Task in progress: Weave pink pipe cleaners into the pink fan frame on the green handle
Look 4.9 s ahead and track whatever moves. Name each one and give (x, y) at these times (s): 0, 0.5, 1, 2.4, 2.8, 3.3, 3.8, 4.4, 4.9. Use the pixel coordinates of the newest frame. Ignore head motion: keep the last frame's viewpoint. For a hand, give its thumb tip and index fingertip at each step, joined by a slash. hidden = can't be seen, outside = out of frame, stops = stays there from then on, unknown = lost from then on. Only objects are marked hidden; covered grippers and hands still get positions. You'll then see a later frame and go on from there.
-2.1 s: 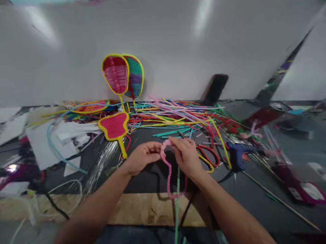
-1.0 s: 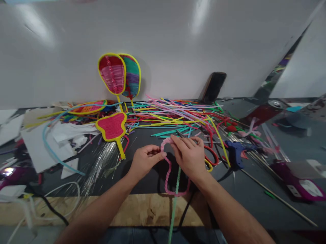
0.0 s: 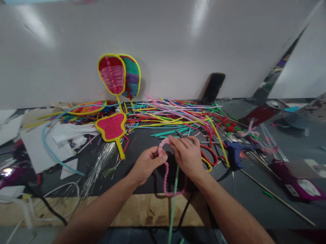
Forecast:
pink fan frame with green handle: (177, 172) (178, 174) (176, 179) (166, 179) (164, 176) (164, 176) (163, 181) (160, 175) (150, 167)
light pink pipe cleaner: hidden hidden hidden hidden (175, 107) (203, 65) (217, 167) (220, 204) (223, 194)
left hand: (167, 156)/(165, 157) (163, 157)/(168, 156) (163, 162)/(164, 165) (154, 153)/(156, 145) (149, 154)/(152, 146) (149, 154)/(153, 146) (146, 160)/(150, 150) (166, 208)/(167, 198) (151, 187)/(153, 188)
right hand: (172, 144)/(168, 138) (173, 145)/(168, 137) (170, 148)/(165, 141) (161, 148)/(155, 141) (174, 113)/(169, 108) (198, 70)/(190, 68) (215, 168)/(212, 167) (201, 196)/(193, 190) (207, 189)/(202, 187)

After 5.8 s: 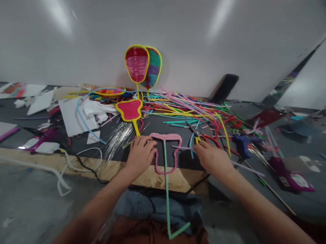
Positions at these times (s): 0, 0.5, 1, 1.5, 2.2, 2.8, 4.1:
light pink pipe cleaner: (214, 157) (187, 148) (186, 149) (169, 143) (163, 141) (161, 141) (164, 143)
left hand: (155, 149)/(156, 145) (154, 141)/(158, 140) (152, 139)/(158, 138) (148, 130)/(150, 133) (150, 127)/(151, 124) (150, 125)/(151, 125) (156, 138)/(160, 140)
right hand: (198, 150)/(196, 151) (174, 145)/(172, 146) (173, 145)/(173, 145) (171, 147)/(172, 146) (187, 140)/(185, 138) (174, 145)/(175, 144) (181, 150)/(182, 149)

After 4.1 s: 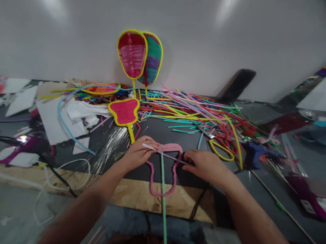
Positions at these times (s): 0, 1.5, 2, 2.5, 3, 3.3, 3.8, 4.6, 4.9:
right hand: (184, 163)/(185, 161) (172, 149)/(169, 149) (166, 149)/(163, 149) (166, 149)/(162, 148) (166, 150)/(163, 151) stops

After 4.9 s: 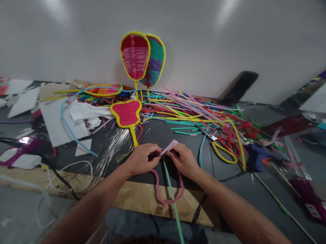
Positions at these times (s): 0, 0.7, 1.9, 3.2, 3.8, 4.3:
pink fan frame with green handle: (168, 178) (168, 179) (168, 177) (168, 170) (168, 166) (165, 168)
light pink pipe cleaner: (165, 151) (165, 151) (164, 151) (165, 151) (164, 145) (162, 145)
left hand: (158, 157)/(161, 156) (160, 154)/(164, 155) (160, 153)/(162, 155) (156, 147)/(158, 148) (157, 144)/(153, 144) (154, 143)/(150, 143)
right hand: (167, 152)/(165, 153) (165, 154)/(163, 151) (169, 152)/(166, 153) (169, 153)/(167, 153) (175, 145)/(178, 147) (180, 141)/(183, 142)

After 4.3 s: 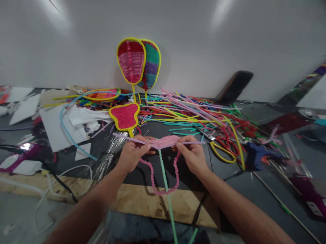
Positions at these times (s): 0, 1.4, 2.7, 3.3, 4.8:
pink fan frame with green handle: (163, 169) (162, 168) (160, 168) (168, 182) (172, 177)
light pink pipe cleaner: (159, 147) (157, 146) (157, 147) (166, 158) (168, 152)
left hand: (152, 145)/(148, 146) (149, 145)/(146, 145) (151, 144)/(148, 145) (163, 158)/(162, 156) (157, 145)/(153, 145)
right hand: (177, 143)/(180, 143) (182, 138)/(181, 139) (195, 131)/(196, 124) (170, 165)/(169, 153) (173, 159)/(176, 156)

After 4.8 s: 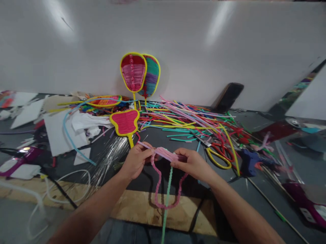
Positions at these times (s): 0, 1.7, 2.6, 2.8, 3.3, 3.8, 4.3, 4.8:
pink fan frame with green handle: (170, 182) (169, 182) (161, 184) (161, 185) (158, 180) (158, 181) (158, 178) (159, 176)
light pink pipe cleaner: (167, 157) (168, 156) (163, 159) (162, 161) (159, 157) (159, 157) (161, 154) (161, 152)
right hand: (171, 163)/(174, 161) (170, 163)/(174, 161) (173, 162)/(171, 155) (174, 163)/(171, 155) (181, 159)/(175, 155) (181, 157)/(178, 158) (180, 154)/(178, 156) (181, 153)/(179, 155)

